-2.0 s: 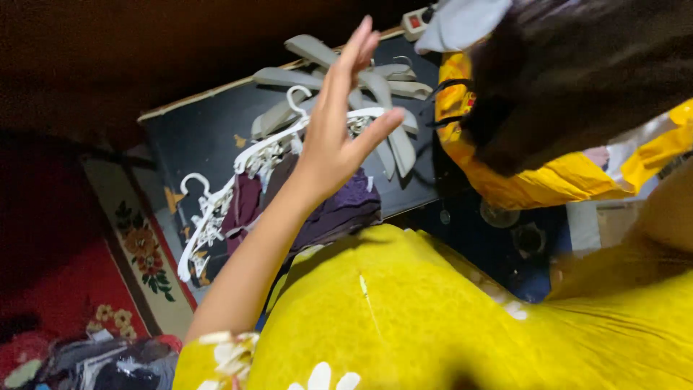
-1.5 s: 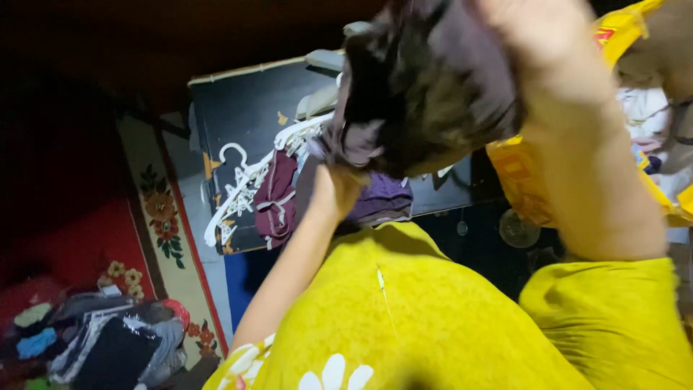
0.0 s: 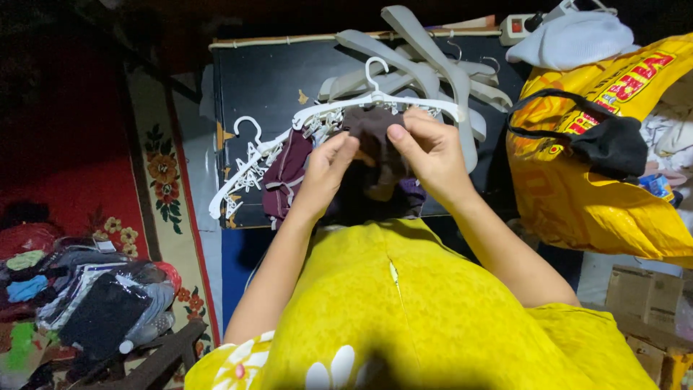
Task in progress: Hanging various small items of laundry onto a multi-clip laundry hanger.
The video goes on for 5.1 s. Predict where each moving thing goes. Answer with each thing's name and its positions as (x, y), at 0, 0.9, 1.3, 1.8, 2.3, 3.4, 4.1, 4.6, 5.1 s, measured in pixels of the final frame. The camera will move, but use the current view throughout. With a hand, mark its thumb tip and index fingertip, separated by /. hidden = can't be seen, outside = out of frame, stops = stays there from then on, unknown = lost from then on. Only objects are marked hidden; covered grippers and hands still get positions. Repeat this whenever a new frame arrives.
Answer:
dark brown underwear: (375, 152) (377, 198) (408, 151) (445, 162) (448, 171) (468, 182) (408, 174) (404, 182) (397, 182)
left hand: (355, 141)/(365, 145) (358, 181)/(350, 186) (372, 164)/(368, 161) (417, 170)/(415, 140) (423, 192)/(415, 180) (436, 188)/(427, 178) (393, 181)/(386, 180) (400, 175)/(396, 174) (392, 163)/(390, 165)
right hand: (389, 134)/(383, 135) (392, 193)/(396, 189) (421, 167)/(418, 168) (446, 165)/(445, 161) (441, 179)/(436, 194) (461, 189)/(465, 189) (407, 123)/(415, 126) (408, 136)/(414, 144) (411, 137)/(411, 135)

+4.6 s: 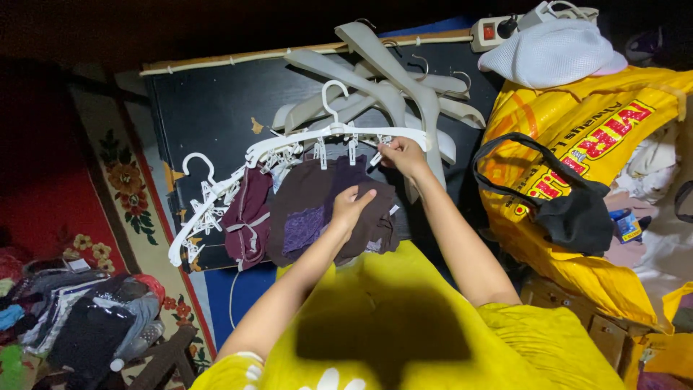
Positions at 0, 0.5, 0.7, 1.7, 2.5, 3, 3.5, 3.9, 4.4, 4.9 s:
dark brown underwear: (370, 219) (364, 215) (363, 215) (366, 204) stops
black underwear with red tag: (576, 219) (576, 219) (576, 219) (629, 226) (403, 262) (329, 225) (352, 251) (348, 202) (318, 221) (314, 223)
left hand: (372, 192)/(369, 188) (365, 175)/(363, 176) (367, 172)/(365, 173) (352, 192)/(343, 175) (381, 300)/(385, 266) (255, 230)/(264, 215) (292, 259)/(286, 242) (305, 199)/(300, 179) (307, 230)/(299, 197) (308, 222)/(309, 203)
right hand: (380, 144)/(387, 152) (383, 147)/(383, 144) (382, 148)/(383, 144) (615, 235)/(657, 225) (470, 264)/(443, 228) (410, 206)/(392, 199) (413, 238)/(409, 218) (392, 214)/(389, 203) (404, 134)/(410, 115) (391, 130)/(397, 122)

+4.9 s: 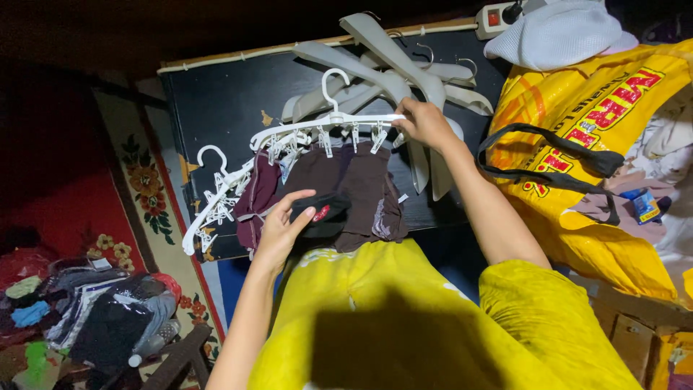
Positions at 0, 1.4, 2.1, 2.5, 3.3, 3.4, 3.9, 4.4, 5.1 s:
white clip hanger with laundry: (335, 120) (338, 124) (336, 124) (326, 119) (332, 129) (332, 131) (330, 163) (357, 149) (533, 137)
empty white clip hanger: (222, 192) (222, 192) (222, 192) (222, 192) (222, 192) (222, 192) (222, 192) (207, 196) (196, 157)
black underwear with red tag: (322, 214) (387, 207) (371, 209) (363, 204) (377, 203) (378, 203) hidden hidden hidden
left hand: (315, 212)/(316, 194) (412, 165)/(403, 158) (401, 181)/(397, 172) (394, 163)/(392, 157) (377, 183)/(369, 170) (371, 193)/(368, 181) (325, 215)/(334, 201) (205, 215)/(184, 205) (207, 183)/(189, 177)
right hand: (394, 123)/(400, 114) (405, 138)/(415, 153) (407, 139)/(414, 154) (403, 135)/(400, 143) (387, 136)/(398, 125) (371, 143)/(375, 130) (374, 182)/(379, 174) (404, 202)/(413, 192) (540, 252)/(544, 243)

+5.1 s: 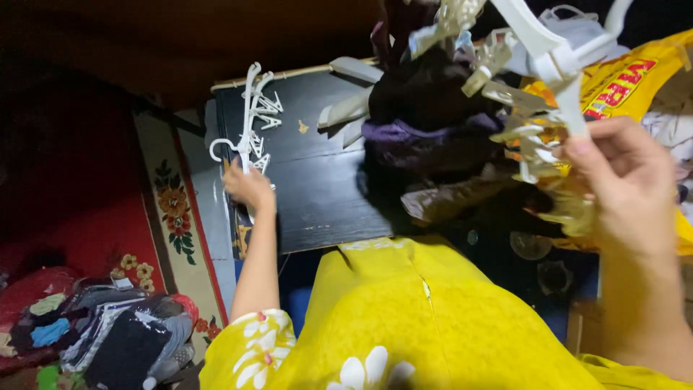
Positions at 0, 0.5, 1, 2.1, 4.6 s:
white clip hanger with laundry: (554, 63) (419, 120) (354, 145) (372, 99) (374, 108)
empty white clip hanger: (249, 146) (259, 110) stops
left hand: (257, 167)/(243, 160) (429, 132)/(412, 118) (314, 203)/(327, 184) (356, 99)/(352, 101) (286, 155)/(283, 133)
right hand: (571, 144)/(573, 141) (404, 197)/(410, 162) (493, 109)/(506, 88) (469, 119)/(469, 102) (643, 4)/(583, 10)

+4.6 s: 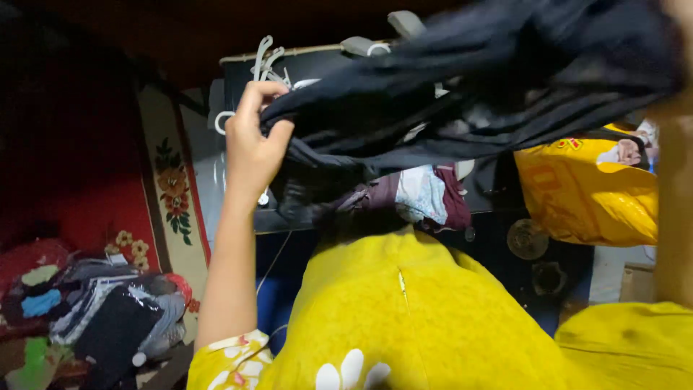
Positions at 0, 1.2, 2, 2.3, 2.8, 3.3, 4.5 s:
large black striped underwear: (476, 92) (364, 159) (345, 88) (329, 78) (366, 153) (344, 186) (348, 186)
left hand: (288, 117)/(286, 95) (294, 120)/(285, 108) (139, 86)/(144, 46) (183, 165)/(210, 139) (209, 156)/(227, 125) (275, 253)/(280, 232) (262, 247)/(256, 232)
right hand: outside (459, 142)/(457, 133) (553, 44)/(523, 32) (543, 96)/(510, 76) (528, 113)/(504, 92) (430, 236)/(423, 212) (449, 211)/(438, 210)

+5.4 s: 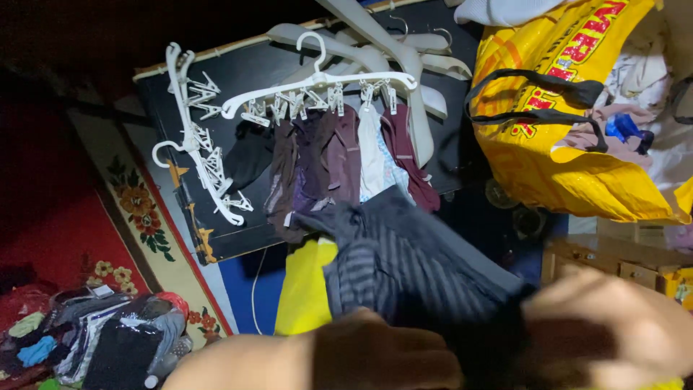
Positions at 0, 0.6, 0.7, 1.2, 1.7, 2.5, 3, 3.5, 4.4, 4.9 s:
large black striped underwear: (422, 271) (397, 179) (393, 182) (380, 174) (383, 165) (372, 164) (375, 160) (374, 159) (376, 155) (378, 163)
left hand: (410, 314)/(425, 295) (383, 165)/(384, 168) (382, 167)/(380, 171) (373, 163)/(372, 172) (372, 146)/(374, 154) (371, 118)/(370, 118) (374, 110)/(376, 110) (372, 112)/(373, 115) (372, 109)/(367, 114) (369, 123)/(355, 117)
right hand: (550, 346)/(522, 308) (399, 130)/(399, 125) (393, 110)/(397, 105) (386, 94)/(390, 87) (373, 85)/(374, 70) (380, 77)/(383, 79) (375, 77)/(380, 78) (372, 80)/(367, 83) (379, 86)/(375, 89) (401, 108)/(398, 101)

